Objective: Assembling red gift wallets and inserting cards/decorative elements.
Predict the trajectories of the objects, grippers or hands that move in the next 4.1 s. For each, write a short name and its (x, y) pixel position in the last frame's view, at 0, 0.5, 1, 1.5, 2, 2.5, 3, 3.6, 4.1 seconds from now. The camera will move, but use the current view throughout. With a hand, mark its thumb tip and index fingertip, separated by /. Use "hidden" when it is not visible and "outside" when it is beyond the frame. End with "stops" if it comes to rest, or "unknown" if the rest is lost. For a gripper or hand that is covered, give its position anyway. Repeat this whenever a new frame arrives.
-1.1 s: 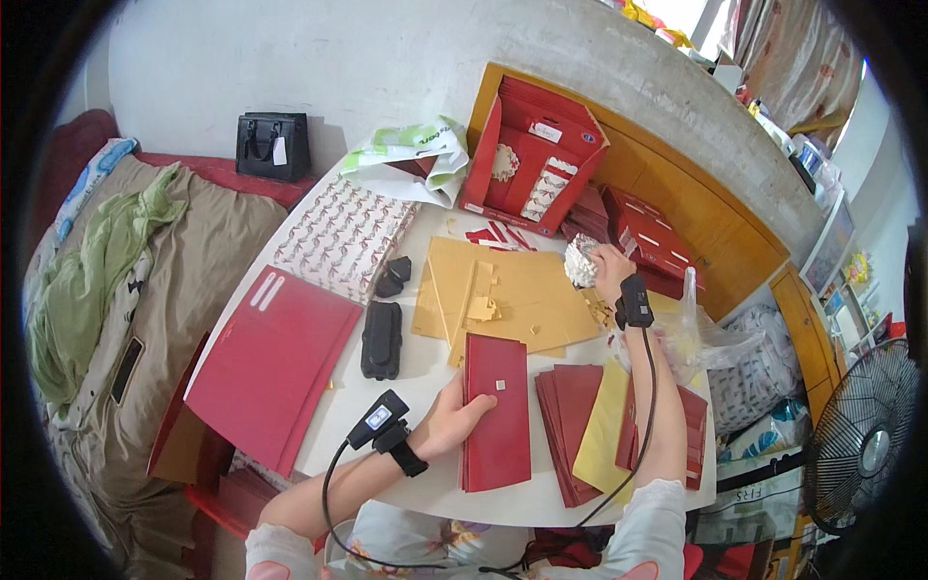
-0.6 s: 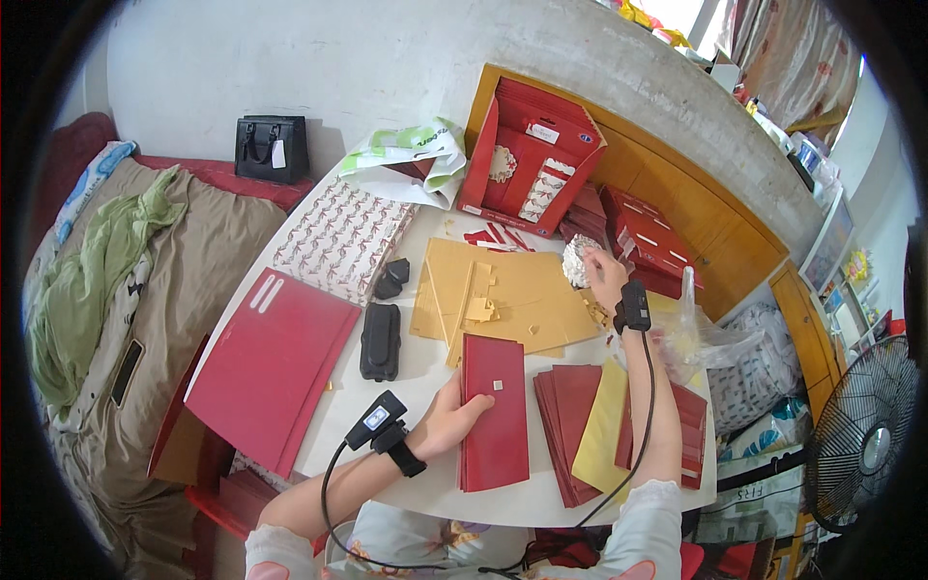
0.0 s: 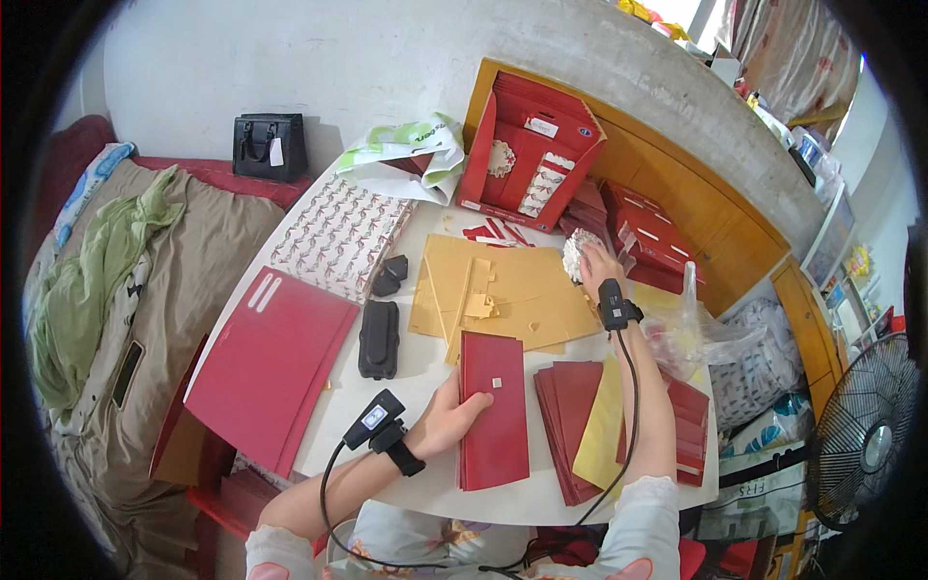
folded red gift wallet: (493, 410) (494, 410) (495, 410) (496, 410) (492, 409) (485, 392) (491, 392) (485, 389) (484, 385)
white wreath-shaped paper ornament: hidden hidden hidden (583, 250) (586, 242) (542, 310) (515, 383) (534, 402) (514, 396)
left hand: (488, 395)/(485, 367) (489, 395)/(487, 364) (487, 395)/(487, 366) (489, 395)/(487, 364) (486, 394)/(487, 365) (481, 381)/(479, 359) (483, 384)/(486, 357) (477, 375)/(480, 352) (477, 373)/(478, 349)
right hand: (582, 259)/(584, 247) (583, 259)/(585, 246) (583, 257)/(587, 244) (582, 250)/(584, 239) (604, 237)/(603, 236) (572, 325)/(567, 314) (537, 388)/(548, 365) (557, 382)/(552, 363) (542, 396)/(545, 377)

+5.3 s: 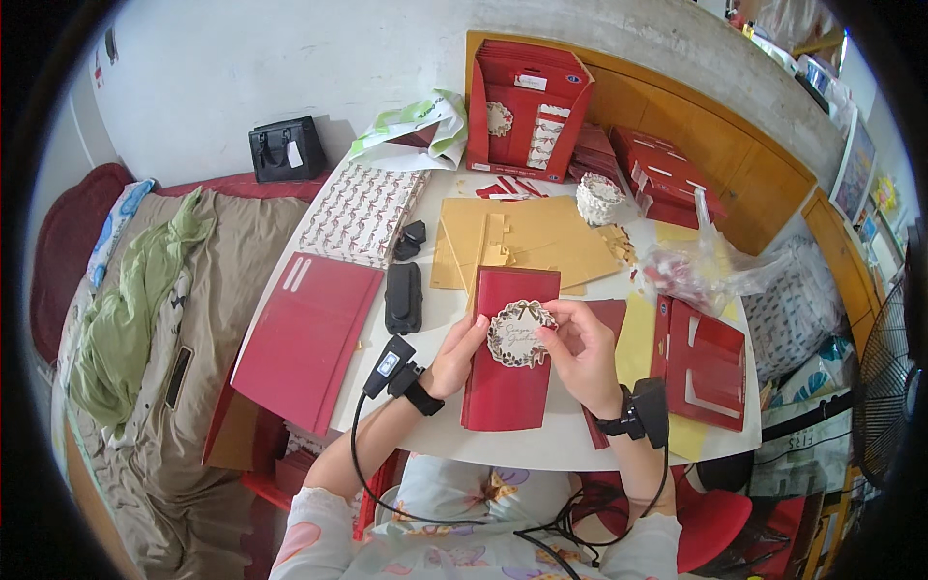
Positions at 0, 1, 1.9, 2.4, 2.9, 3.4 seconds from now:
folded red gift wallet: (512, 351) (516, 353) (530, 378) (548, 381) (681, 349) (701, 344)
white wreath-shaped paper ornament: (521, 333) (517, 354) (533, 365) (555, 364) (692, 327) (696, 333)
left hand: (482, 317)/(508, 307) (511, 359)/(515, 333) (533, 390)/(540, 361) (535, 416)/(540, 408) (501, 359)/(512, 367) (397, 272)/(409, 275)
right hand: (538, 330)/(544, 309) (528, 353)/(546, 316) (535, 362)/(534, 347) (559, 356)/(559, 338) (695, 341)/(694, 323) (702, 331)/(700, 310)

